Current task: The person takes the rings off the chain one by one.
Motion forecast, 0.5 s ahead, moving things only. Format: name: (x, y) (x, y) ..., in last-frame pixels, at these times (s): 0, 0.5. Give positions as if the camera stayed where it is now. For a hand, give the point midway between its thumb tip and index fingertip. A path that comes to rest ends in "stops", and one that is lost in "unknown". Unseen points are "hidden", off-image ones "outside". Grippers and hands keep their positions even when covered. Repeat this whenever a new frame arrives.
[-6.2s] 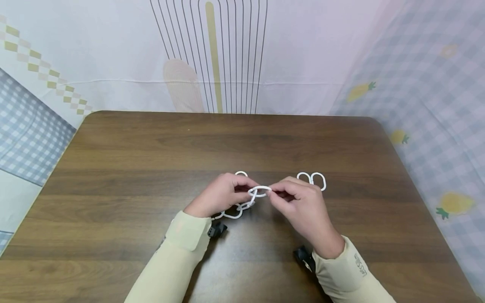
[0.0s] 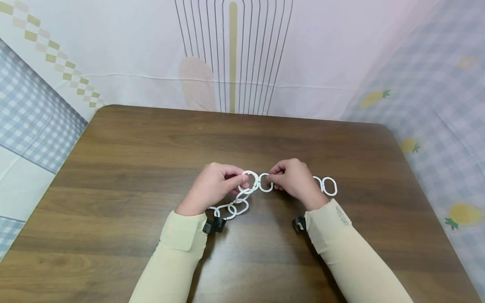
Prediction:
right hand: (269, 178) (259, 195)

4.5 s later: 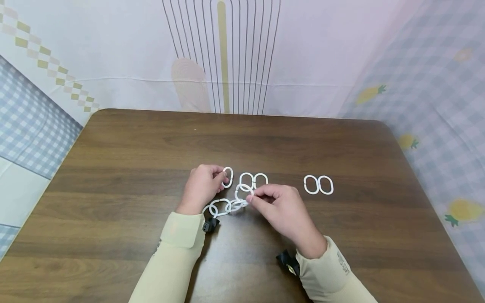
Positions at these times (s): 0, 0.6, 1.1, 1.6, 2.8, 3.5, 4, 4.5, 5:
left hand: (229, 175) (228, 180) (227, 180) (227, 179) (230, 179) (245, 195) (249, 199) (246, 197) (244, 194)

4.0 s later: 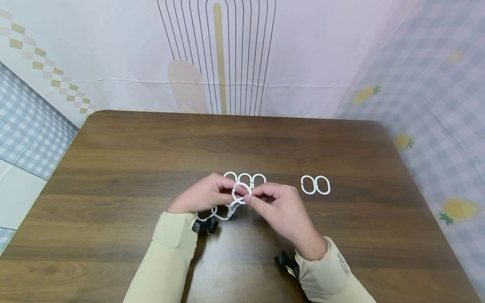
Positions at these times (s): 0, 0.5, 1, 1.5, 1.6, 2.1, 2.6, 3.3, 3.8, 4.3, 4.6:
white plastic C-ring: (241, 193) (242, 193) (242, 197) (244, 200) (244, 201) (242, 204) (246, 203) (268, 179) (280, 171) (275, 180) (274, 181)
left hand: (246, 199) (244, 198) (241, 194) (240, 192) (240, 191) (239, 191) stops
right hand: (247, 198) (247, 199) (248, 201) (250, 205) (250, 206) (249, 210) (253, 207) (274, 177) (286, 170) (282, 179) (280, 181)

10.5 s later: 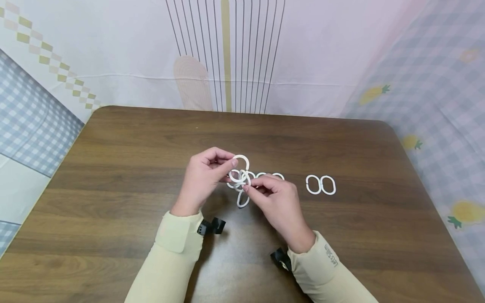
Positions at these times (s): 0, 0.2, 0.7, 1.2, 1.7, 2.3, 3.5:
white plastic C-ring: (239, 167) (236, 168) (234, 171) (233, 172) (224, 171) (219, 174) (218, 178)
left hand: (239, 160) (237, 161) (237, 162) (235, 163) (226, 163) (221, 166) (218, 172)

